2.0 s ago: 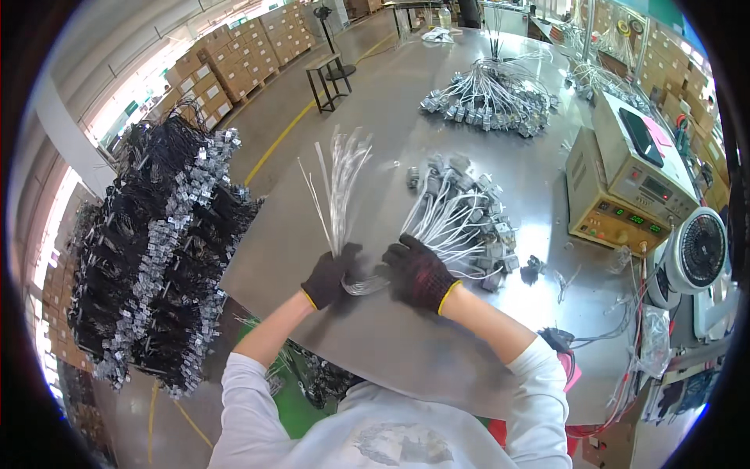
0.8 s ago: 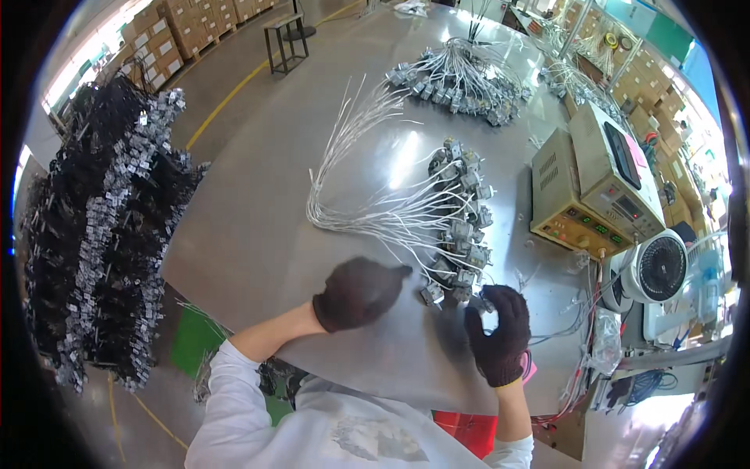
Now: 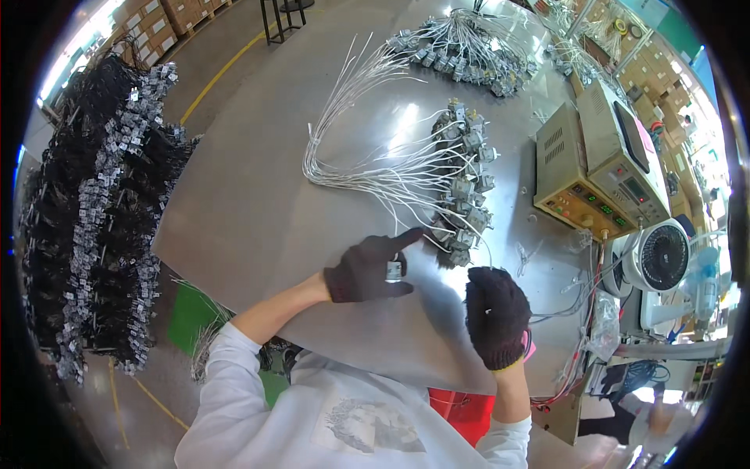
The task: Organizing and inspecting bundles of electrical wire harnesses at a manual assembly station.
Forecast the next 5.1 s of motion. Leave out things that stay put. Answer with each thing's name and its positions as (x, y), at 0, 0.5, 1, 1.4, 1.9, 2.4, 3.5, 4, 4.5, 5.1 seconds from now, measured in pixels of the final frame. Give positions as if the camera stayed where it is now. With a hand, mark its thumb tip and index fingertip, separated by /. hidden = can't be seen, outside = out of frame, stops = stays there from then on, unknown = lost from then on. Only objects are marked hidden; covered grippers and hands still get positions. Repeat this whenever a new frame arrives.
bundle of white wires with gray metal components: (398, 182) (396, 175) (398, 174) (399, 173) (395, 162) (390, 160) (386, 157) (385, 152) (389, 158) (394, 157)
left hand: (405, 289)/(415, 234) (366, 296)/(361, 266) (395, 292)/(396, 240) (390, 290)/(394, 264) (399, 272)/(404, 219) (394, 271)/(403, 241) (394, 287)/(412, 251) (388, 269)/(393, 223) (376, 267)/(381, 212) (397, 260)/(392, 230)
right hand: (472, 284)/(474, 273) (362, 249)/(367, 240) (391, 276)/(396, 238) (444, 262)/(452, 243) (401, 248)/(409, 245) (403, 254)/(412, 234) (394, 263)/(397, 249) (387, 223)/(405, 201) (370, 237)/(382, 230) (415, 239)/(437, 207)

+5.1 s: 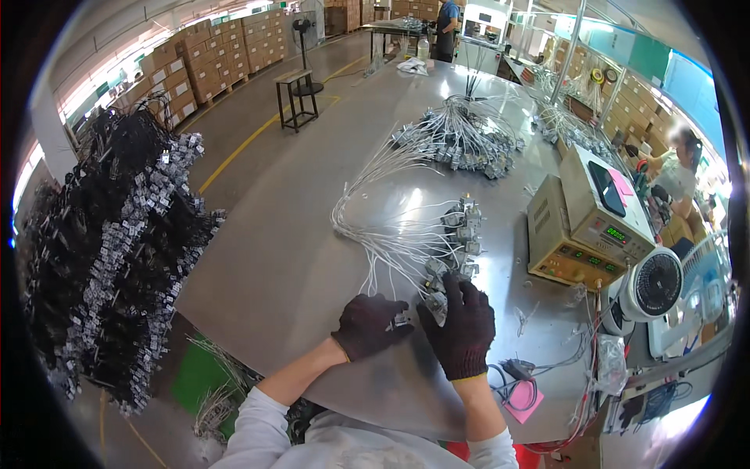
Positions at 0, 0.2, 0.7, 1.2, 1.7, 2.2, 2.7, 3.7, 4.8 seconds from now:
left hand: (409, 332)/(404, 307) (405, 337)/(399, 310) (381, 339)/(383, 312) (413, 335)/(395, 294) (422, 326)/(412, 282) (397, 332)/(390, 290) (399, 338)/(383, 297) (387, 347)/(382, 306) (426, 329)/(421, 291)
right hand: (424, 312)/(441, 284) (423, 307)/(433, 289) (391, 330)/(404, 318) (433, 323)/(448, 304) (427, 317)/(431, 306) (416, 288)/(425, 266) (405, 300)/(414, 292) (427, 303)/(423, 284) (435, 321)/(430, 299)

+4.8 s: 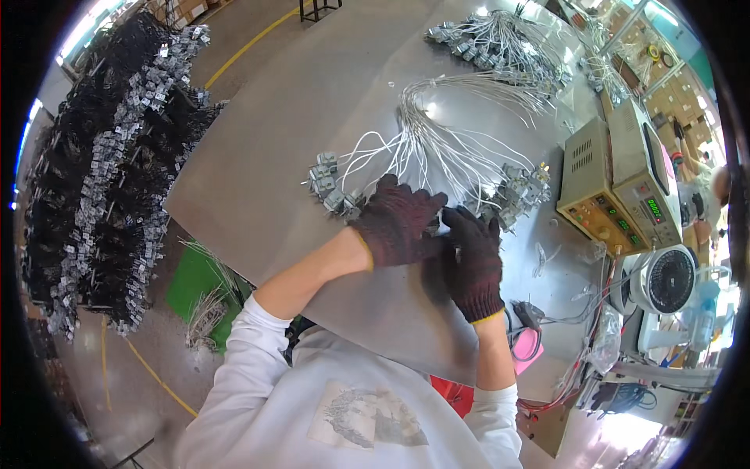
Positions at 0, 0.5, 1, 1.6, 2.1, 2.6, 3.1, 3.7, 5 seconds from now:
bundle of white wires with gray metal components: (424, 155) (427, 159) (426, 148) (431, 141) (421, 143) (421, 141) (416, 147) (405, 142) (393, 142)
left hand: (437, 251)/(438, 204) (463, 254)/(472, 209) (436, 265)/(464, 210) (446, 250)/(463, 205) (457, 243)/(463, 197) (459, 237)/(458, 195) (452, 227)/(443, 208) (446, 215)/(437, 198) (440, 236)/(471, 197)
right hand: (449, 242)/(448, 216) (475, 250)/(482, 227) (455, 239)/(465, 219) (464, 218)/(488, 210) (484, 231)/(523, 194) (490, 213)/(536, 165) (497, 209)/(512, 169) (524, 195)/(545, 168) (492, 208)/(508, 174)

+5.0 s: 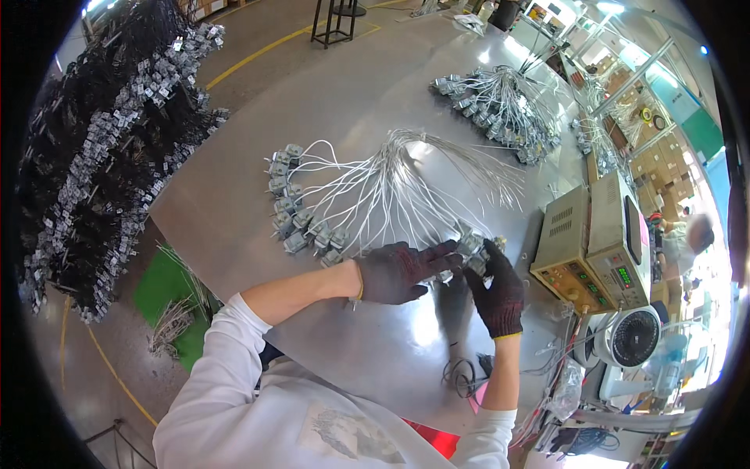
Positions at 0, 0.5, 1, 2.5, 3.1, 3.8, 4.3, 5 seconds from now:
bundle of white wires with gray metal components: (387, 197) (379, 194) (380, 198) (368, 201) (360, 201) (393, 203) (393, 198) (363, 205)
left hand: (419, 292)/(453, 258) (424, 295)/(438, 258) (402, 311)/(421, 272) (432, 277)/(422, 266) (437, 308)/(436, 292) (438, 315)/(455, 288) (432, 314)/(445, 292) (419, 318)/(432, 289)
right hand: (470, 270)/(489, 240) (456, 283)/(466, 268) (470, 270)/(480, 258) (447, 265)/(466, 235) (441, 267)/(439, 239) (452, 291)/(451, 271) (471, 267)/(480, 250) (448, 268)/(447, 262)

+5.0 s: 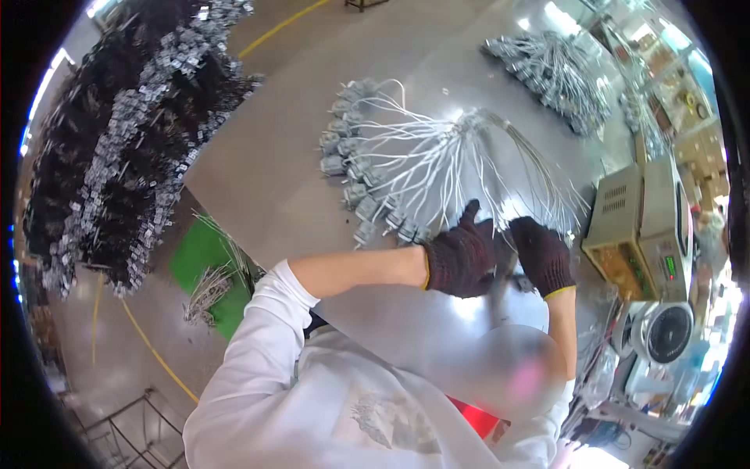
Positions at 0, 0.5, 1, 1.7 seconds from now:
bundle of white wires with gray metal components: (436, 164) (426, 177) (437, 168) (441, 167)
left hand: (486, 282)/(500, 253) (469, 293)/(481, 264) (474, 285)/(482, 258) (477, 283)/(486, 260)
right hand: (517, 233)/(515, 227) (500, 304)/(519, 286) (516, 276)/(538, 255) (546, 250)/(564, 218)

